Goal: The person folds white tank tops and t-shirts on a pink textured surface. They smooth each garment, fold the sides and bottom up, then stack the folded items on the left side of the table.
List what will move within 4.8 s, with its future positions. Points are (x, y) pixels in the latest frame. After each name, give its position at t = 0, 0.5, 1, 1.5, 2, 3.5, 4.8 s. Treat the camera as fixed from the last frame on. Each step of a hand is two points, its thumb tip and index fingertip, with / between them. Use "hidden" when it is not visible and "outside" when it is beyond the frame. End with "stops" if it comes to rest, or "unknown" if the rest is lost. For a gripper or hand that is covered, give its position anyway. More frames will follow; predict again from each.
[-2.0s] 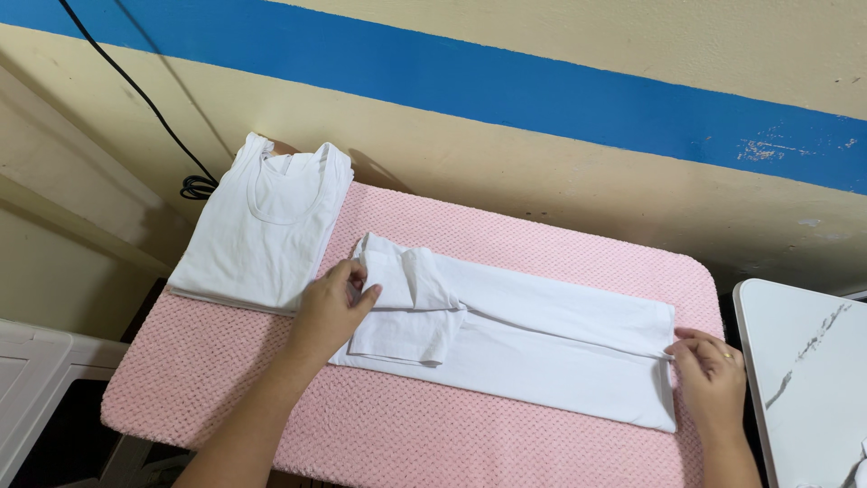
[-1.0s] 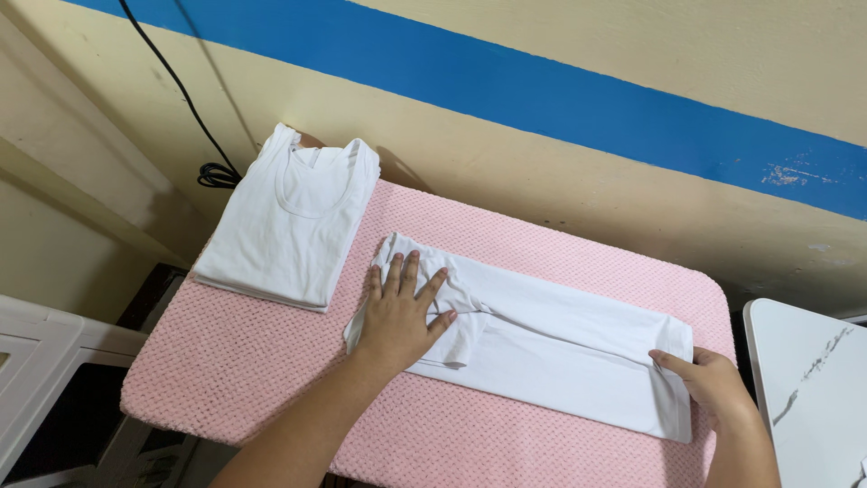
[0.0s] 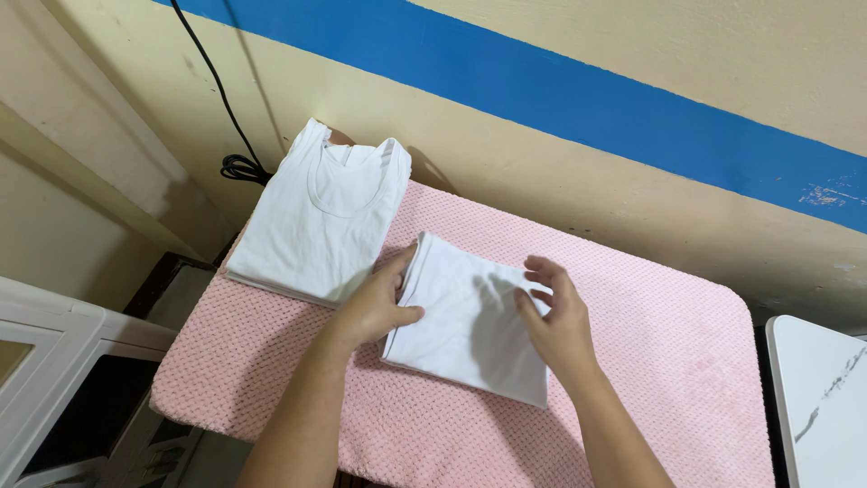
white crew-neck t-shirt: (469, 320) (469, 320) (478, 322) (455, 312) (420, 331) (323, 213) hidden
left hand: (424, 314)/(417, 250) (480, 320)/(467, 274) (471, 305)/(441, 257) (507, 349)/(487, 305) (389, 318)/(426, 315) (314, 268)/(273, 250) (542, 394)/(554, 365)
right hand: (515, 294)/(531, 264) (443, 370)/(476, 281) (513, 408)/(532, 302) (515, 331)/(538, 305) (479, 305)/(494, 282) (474, 308)/(486, 271) outside

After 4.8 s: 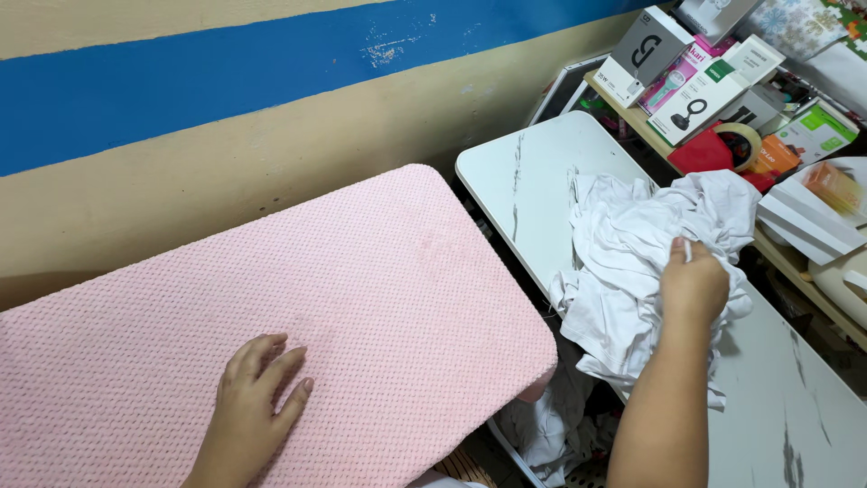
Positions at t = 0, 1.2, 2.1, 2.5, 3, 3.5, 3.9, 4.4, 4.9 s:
white tank top: (671, 237) (188, 391) (213, 386) (234, 394) (199, 395) (161, 407) (198, 346) (97, 370) (129, 357)
left hand: (309, 384)/(302, 350) (66, 367)/(114, 325) (93, 376)/(117, 343) (207, 406)/(176, 344) (73, 414)/(139, 365) (62, 404)/(137, 352) outside/(2, 380) (231, 354)/(194, 308) (92, 296)/(104, 276)
right hand: (674, 240)/(686, 243) (223, 406)/(217, 357) (251, 373)/(228, 307) (242, 314)/(214, 314) (254, 300)/(253, 266) (192, 381)/(193, 369) (361, 193)/(361, 209) (253, 245)/(175, 223) (209, 236)/(177, 132)

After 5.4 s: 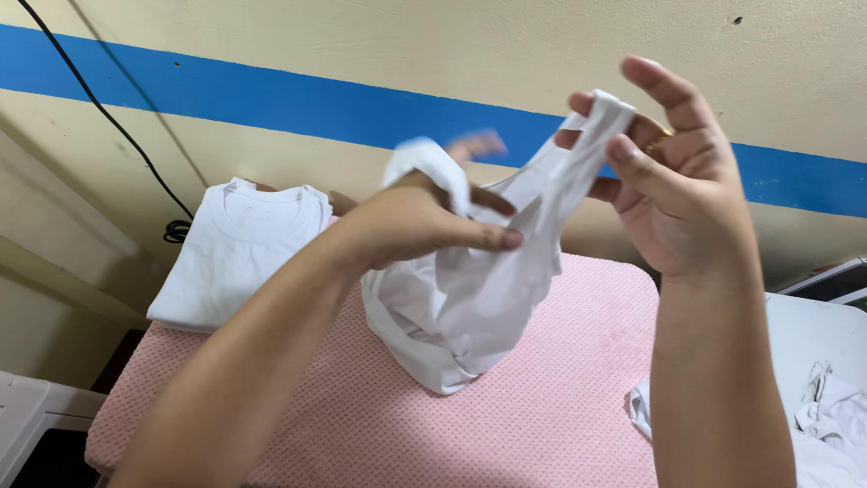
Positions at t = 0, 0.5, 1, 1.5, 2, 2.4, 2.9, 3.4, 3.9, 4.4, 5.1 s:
white tank top: (474, 278) (498, 233) (482, 179) (432, 264) (485, 256) (500, 241) (520, 229) (513, 238) (484, 296) (459, 362) (469, 369)
left hand: (519, 247)/(496, 136) (539, 32)/(583, 41) outside (382, 285)/(361, 260) (346, 204)/(342, 196) (386, 165)/(386, 127) (380, 153)/(380, 97) (367, 111)/(365, 84) (341, 353)/(359, 316) (382, 364)/(375, 333) (446, 302)/(439, 270)
right hand: (620, 143)/(632, 70) (522, 282)/(595, 213) (568, 286)/(573, 268) (529, 311)/(559, 294) (655, 250)/(634, 247) (632, 213)/(654, 183) (749, 184)/(737, 143) (721, 189)/(754, 136) (700, 424)/(692, 388) (576, 347)/(581, 342) (581, 279)/(575, 281)

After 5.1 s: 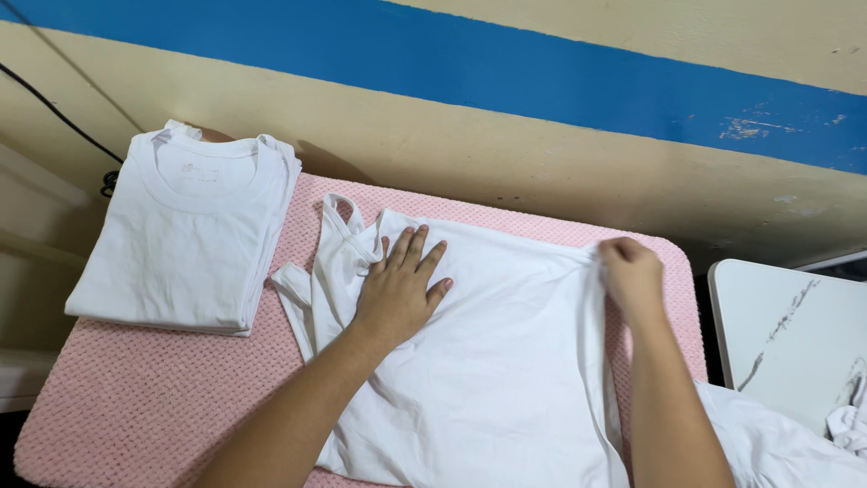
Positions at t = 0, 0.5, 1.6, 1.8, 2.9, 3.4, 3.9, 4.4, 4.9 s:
white tank top: (474, 352) (477, 349) (601, 390) (552, 350) (508, 328) (520, 338) (516, 326) (506, 312) (506, 317)
left hand: (449, 282)/(441, 242) (422, 259)/(420, 242) (332, 419)/(366, 274) (362, 354)/(383, 213) (320, 285)/(326, 271) (305, 239)/(310, 248) (309, 252)/(292, 246) (351, 282)/(313, 229) (335, 266)/(327, 255)
right hand: (607, 250)/(599, 250) (623, 265)/(635, 249) outside (806, 286)/(841, 256) (641, 245)/(653, 229) (443, 214)/(451, 212) (415, 229)/(420, 221) (354, 264)/(357, 246) (363, 256)/(356, 246)

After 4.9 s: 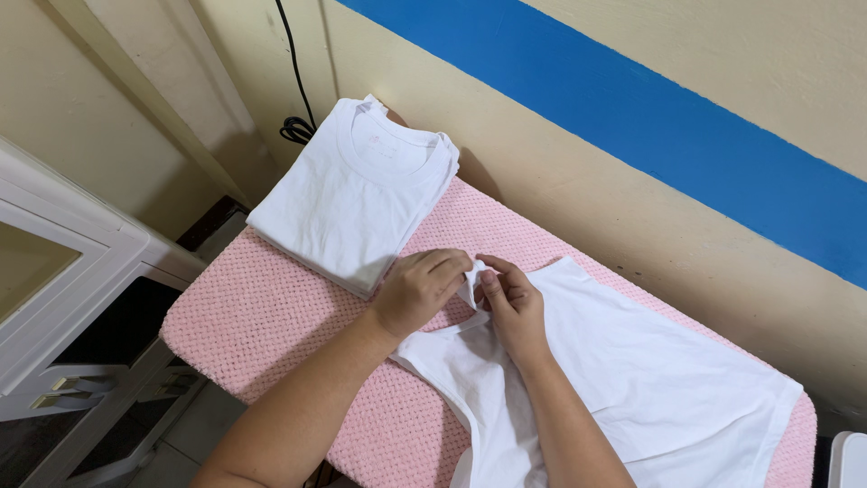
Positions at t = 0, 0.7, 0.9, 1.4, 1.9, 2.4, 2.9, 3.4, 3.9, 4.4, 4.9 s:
white tank top: (610, 390) (609, 392) (612, 395) (613, 397) (614, 396) (616, 396) (594, 393) (585, 389) (590, 391) (590, 419) (576, 417)
left hand: (467, 275)/(467, 264) (475, 294)/(484, 273) (470, 284)/(480, 269) (467, 272)/(475, 260) (467, 271)/(481, 259) (471, 255)/(460, 252) (433, 245)/(429, 241) (420, 258)/(429, 228) (403, 365)/(410, 328) (372, 326)/(379, 311) outside/(460, 476)
right hand: (485, 276)/(479, 264) (499, 277)/(510, 277) (492, 286)/(511, 270) (493, 281)/(511, 276) (492, 284)/(520, 260) (483, 286)/(504, 246) (574, 261)/(583, 268) (567, 257)/(578, 258) (456, 434)/(470, 399) outside/(454, 479) outside

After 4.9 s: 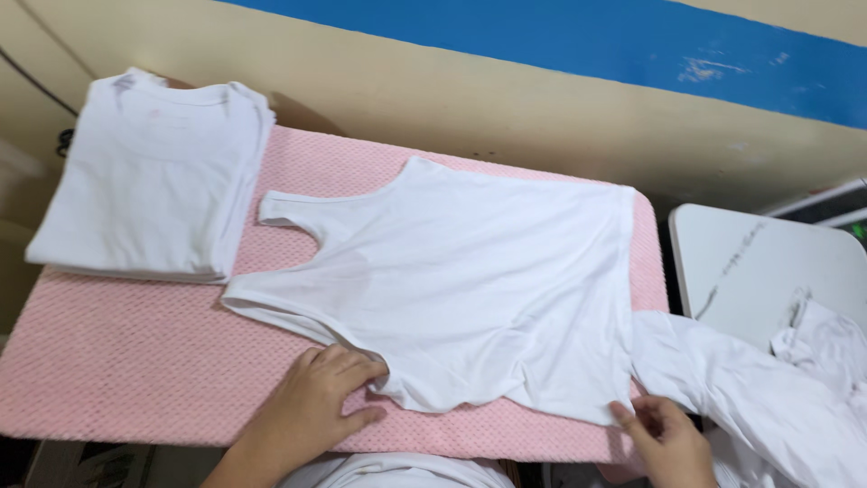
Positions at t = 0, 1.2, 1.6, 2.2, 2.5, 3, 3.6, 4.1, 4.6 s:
white tank top: (474, 285) (492, 299) (492, 300) (468, 299) (466, 294) (475, 291) (471, 291) (484, 295) (487, 279)
crumpled white shirt: (752, 390) (858, 390) stops
left hand: (380, 418)/(380, 378) (403, 422)/(382, 410) (417, 400)/(423, 340) (428, 149)/(419, 137) (427, 153)/(408, 149) (486, 198)/(486, 169) (415, 187)/(401, 152) (445, 262)/(431, 219) (501, 331)/(502, 290)
right hand: (616, 410)/(638, 413) (851, 404)/outside (634, 351)/(649, 365) (630, 202)/(642, 205) (623, 185)/(635, 189) (486, 204)/(492, 175) (607, 221)/(639, 197) (561, 300)/(602, 267) (508, 335)/(532, 291)

